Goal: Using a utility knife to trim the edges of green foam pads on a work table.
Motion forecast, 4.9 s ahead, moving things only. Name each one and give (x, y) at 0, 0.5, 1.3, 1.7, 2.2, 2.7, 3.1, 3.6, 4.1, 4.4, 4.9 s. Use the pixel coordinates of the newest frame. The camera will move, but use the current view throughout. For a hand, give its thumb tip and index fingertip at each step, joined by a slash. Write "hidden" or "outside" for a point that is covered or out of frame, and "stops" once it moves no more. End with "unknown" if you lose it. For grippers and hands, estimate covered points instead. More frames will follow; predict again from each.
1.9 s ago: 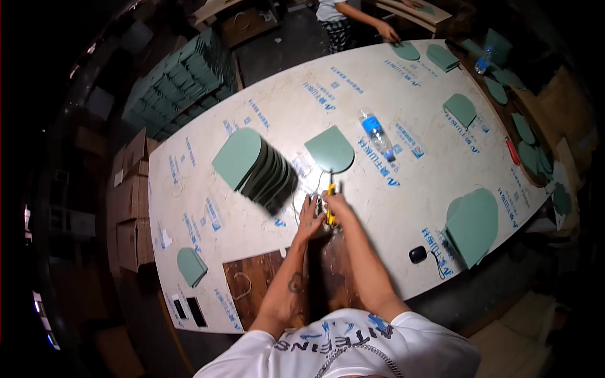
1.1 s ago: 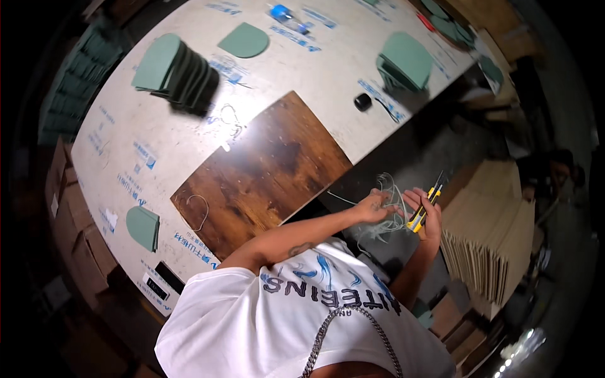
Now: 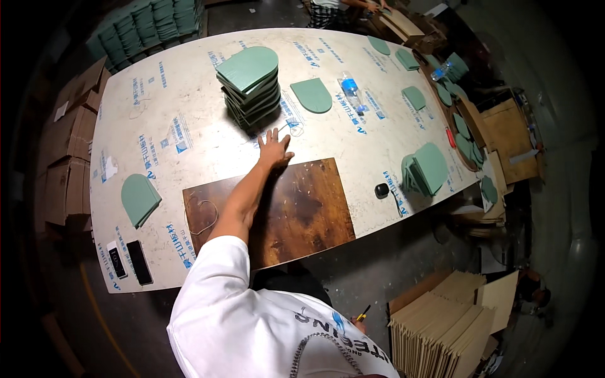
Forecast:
yellow and black utility knife: (362, 316) (353, 313) (363, 283) (352, 307) (371, 245) (323, 99) (326, 105) (351, 118) (345, 184) (359, 216) (356, 265)
thin curled foam strip: (291, 127) (254, 169) (203, 231) (229, 291) hidden hidden hidden hidden hidden hidden hidden
thin looped foam strip: (205, 216) (205, 216) (201, 211) (229, 291) hidden hidden hidden hidden hidden hidden hidden
green arched foam pad: (312, 95) (312, 95) (312, 95) (312, 95) (312, 95) (310, 95) (321, 97) (343, 100) stops
green arched foam pad: (248, 67) (248, 67) (248, 67) (248, 67) (248, 67) (248, 67) (248, 67) (248, 67) (248, 62) (242, 66) (234, 87)
left hand: (292, 155)/(287, 137) (255, 143)/(255, 144) (205, 231)/(198, 224) (223, 311)/(220, 306) (249, 260)/(244, 273) (304, 114)/(286, 110) (313, 105)/(296, 103) (311, 97)/(303, 86) (245, 90)/(239, 85) (236, 94)/(235, 84) (223, 97)/(222, 100)
right hand: (354, 318)/(351, 320) (341, 312)/(337, 314) (354, 285)/(351, 286) (343, 307)/(342, 310) (364, 241)/(363, 245) (319, 100)/(322, 97) (324, 107)/(326, 107) (347, 118)/(351, 117) (340, 184)/(338, 180) (351, 216)/(350, 210) (351, 256)/(350, 252)

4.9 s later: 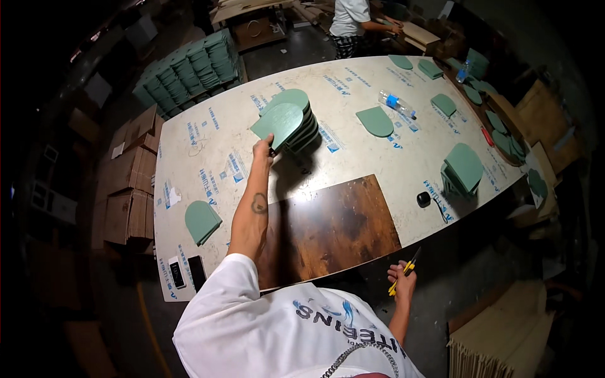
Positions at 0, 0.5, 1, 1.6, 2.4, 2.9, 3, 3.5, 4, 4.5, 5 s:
yellow and black utility knife: (405, 273) (383, 276) (380, 292) (363, 268) (369, 268) (373, 247) (374, 240) (369, 263) (373, 251) (375, 230) (373, 237)
green arched foam pad: (278, 123) (347, 208) (350, 227) (355, 230) (353, 234) (355, 233) (355, 233) (350, 241) (347, 240) (345, 236) (339, 224)
thin coiled foam shaving: hidden hidden hidden hidden hidden (376, 233) (372, 226) (371, 246) (373, 239) (373, 219) (375, 224)
left hand: (270, 133)/(270, 135) (345, 232)/(342, 224) (341, 235)/(337, 237) (358, 210)/(356, 199) (353, 208)/(351, 203) (352, 209)/(351, 203) (352, 209)/(351, 203) (348, 226)/(341, 215) (345, 228)/(341, 217) (347, 229)/(344, 217) (335, 214)/(320, 205)
right hand: (399, 264)/(399, 261) (381, 261)/(378, 260) (386, 280)/(378, 282) (360, 278)/(370, 269) (365, 278)/(375, 267) (370, 256)/(378, 245) (373, 249)/(380, 239) (365, 272)/(375, 262) (371, 259)/(378, 250) (379, 237)/(380, 226) (375, 247)/(377, 234)

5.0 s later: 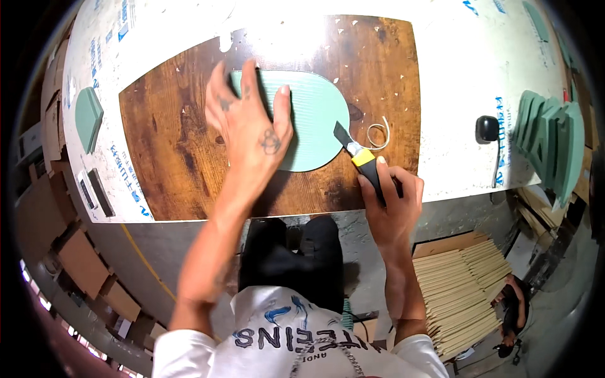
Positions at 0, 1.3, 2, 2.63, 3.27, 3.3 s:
yellow and black utility knife: (364, 161) (379, 151) (376, 110) (313, 44) (378, 225) (376, 231)
green arched foam pad: (288, 120) (299, 120) (291, 119) (292, 116) (307, 158) (309, 169)
thin coiled foam shaving: (378, 134) (382, 111) (363, 78) hidden hidden hidden
left hand: (286, 89)/(254, 62) (285, 90)/(255, 78) (283, 91)/(258, 72) (297, 97)/(265, 76) (318, 144)/(319, 105) (322, 159)/(326, 121)
right hand: (362, 182)/(376, 161) (379, 172)/(392, 149) (385, 128)/(386, 98) (328, 54)/(320, 27) (364, 222)/(361, 216) (356, 228)/(353, 219)

